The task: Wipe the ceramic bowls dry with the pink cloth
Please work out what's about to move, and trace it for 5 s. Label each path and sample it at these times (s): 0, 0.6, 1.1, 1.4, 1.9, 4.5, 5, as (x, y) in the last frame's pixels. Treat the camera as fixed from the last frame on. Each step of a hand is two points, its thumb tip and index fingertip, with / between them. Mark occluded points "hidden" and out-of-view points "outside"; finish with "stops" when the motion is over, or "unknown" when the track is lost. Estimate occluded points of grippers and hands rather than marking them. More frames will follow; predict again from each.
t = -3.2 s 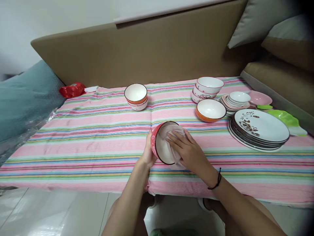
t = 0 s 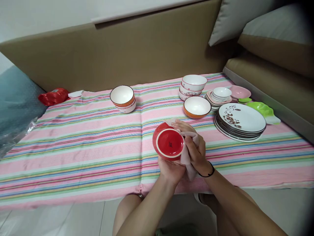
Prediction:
red floral bowl with white interior: (168, 142) (167, 135) (161, 132) (160, 134) (155, 137) (170, 131) (175, 136)
pink cloth: (189, 152) (184, 152) (177, 158) (175, 157) (171, 157) hidden hidden
left hand: (166, 144)/(173, 135) (152, 138)/(168, 130) (148, 133)/(160, 127) (147, 132)/(159, 126) (142, 129)/(151, 126) (150, 131)/(156, 124) (159, 134)/(162, 130)
right hand: (186, 137)/(177, 135) (187, 130)/(180, 119) (174, 137)/(168, 125) (171, 140)/(166, 127) (167, 145)/(161, 129) unknown

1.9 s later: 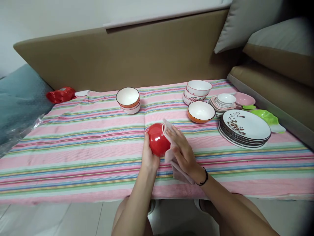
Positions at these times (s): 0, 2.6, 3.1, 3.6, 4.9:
red floral bowl with white interior: (159, 139) (174, 134) (179, 139) hidden (177, 135)
pink cloth: (176, 159) hidden hidden hidden (189, 159)
left hand: (147, 130)/(156, 128) (155, 132)/(160, 126) (164, 136)/(167, 132) unknown

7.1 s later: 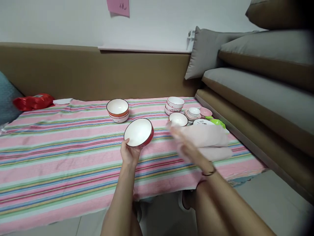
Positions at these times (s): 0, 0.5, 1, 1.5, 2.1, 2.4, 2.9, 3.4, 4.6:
red floral bowl with white interior: (139, 133) (134, 136) (137, 148) (135, 202) outside outside outside (191, 216) (180, 117)
pink cloth: (206, 141) (180, 155) (182, 156) (188, 158) stops
left hand: (130, 138)/(133, 130) (126, 141)/(128, 132) (127, 156)/(130, 144) (119, 215)/(123, 191) outside unknown
right hand: (170, 154)/(166, 139) (186, 173)/(179, 169) (175, 175)/(172, 176) (171, 169)/(167, 172) (239, 231)/(208, 207) outside/(217, 226) outside/(220, 205) (209, 203)/(189, 191) (187, 121)/(184, 121)

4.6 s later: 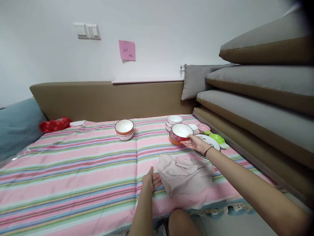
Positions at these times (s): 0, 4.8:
right hand: (188, 137)/(185, 137) (174, 158)/(174, 154)

